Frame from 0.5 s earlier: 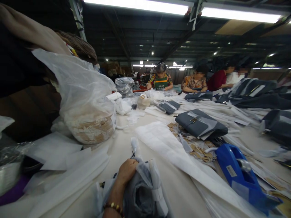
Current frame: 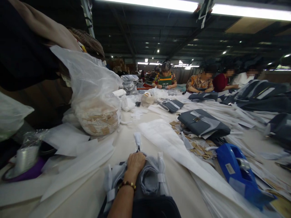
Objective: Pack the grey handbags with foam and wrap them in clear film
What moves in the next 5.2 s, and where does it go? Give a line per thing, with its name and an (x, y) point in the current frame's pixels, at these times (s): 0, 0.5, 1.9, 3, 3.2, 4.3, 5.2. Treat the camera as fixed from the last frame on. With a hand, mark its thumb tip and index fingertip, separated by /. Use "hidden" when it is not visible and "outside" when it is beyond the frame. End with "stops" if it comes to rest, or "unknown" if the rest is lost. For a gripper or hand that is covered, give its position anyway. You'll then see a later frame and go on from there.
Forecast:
grey handbag with coiled straps: (140, 199) (141, 200) hidden (138, 190) (137, 191) (129, 209) outside
thin white foam strip: hidden hidden hidden hidden hidden (129, 199) outside

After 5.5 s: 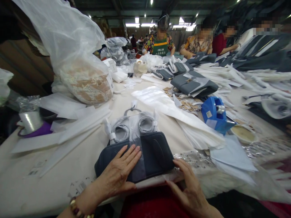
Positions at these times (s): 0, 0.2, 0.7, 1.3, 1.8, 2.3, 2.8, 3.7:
grey handbag with coiled straps: (135, 148) (135, 148) (137, 149) (136, 151) (140, 142) (141, 138) stops
thin white foam strip: (135, 151) (136, 151) (136, 152) (137, 159) (141, 156) (142, 155) (141, 152) (139, 139)
left hand: (133, 182)/(141, 154) (130, 181)/(141, 155) (131, 182)/(141, 156) (126, 184)/(141, 159) (139, 169)/(145, 154) (140, 159)/(144, 148) (140, 159)/(145, 149) (138, 160)/(139, 166)
right hand: (174, 178)/(175, 163) (176, 180)/(171, 170) (178, 185)/(169, 181) (149, 199)/(143, 201) (148, 200)/(143, 204) (147, 198)/(144, 202) (148, 186)/(145, 190) (137, 138)/(139, 142)

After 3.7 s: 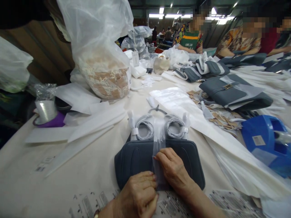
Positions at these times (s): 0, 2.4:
left hand: (157, 192)/(157, 202) (160, 184)/(166, 174)

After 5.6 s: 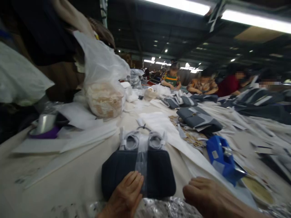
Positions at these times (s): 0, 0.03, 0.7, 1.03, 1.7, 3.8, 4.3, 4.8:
grey handbag with coiled straps: (140, 165) (140, 166) (139, 167) (140, 167) (145, 168) (147, 173) (153, 173) (148, 178)
thin white foam strip: (141, 165) (141, 166) (140, 168) (140, 165) (145, 170) (149, 145) (159, 150) hidden
left hand: (137, 192)/(144, 181) (137, 194)/(144, 181) (140, 192)/(142, 180) (140, 196)/(143, 189) (117, 175)/(113, 166) (134, 183)/(135, 183) (139, 171)/(140, 172) unknown

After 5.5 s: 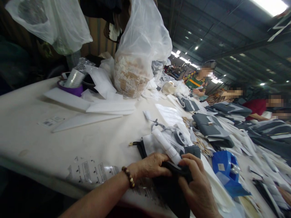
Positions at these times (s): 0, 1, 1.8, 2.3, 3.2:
grey handbag with coiled straps: (170, 165) (176, 159) (174, 166) (166, 162) (165, 162)
thin white foam strip: hidden (189, 154) (176, 168) (165, 163) (164, 163)
left hand: (169, 173)/(172, 169) (162, 181)/(168, 174) (157, 170)/(142, 154) (149, 146)/(138, 143) (155, 144)/(152, 137)
right hand: (185, 176)/(180, 165) (178, 184)/(172, 173) (200, 167)/(193, 158) (191, 164)/(184, 161) (187, 161)/(184, 161)

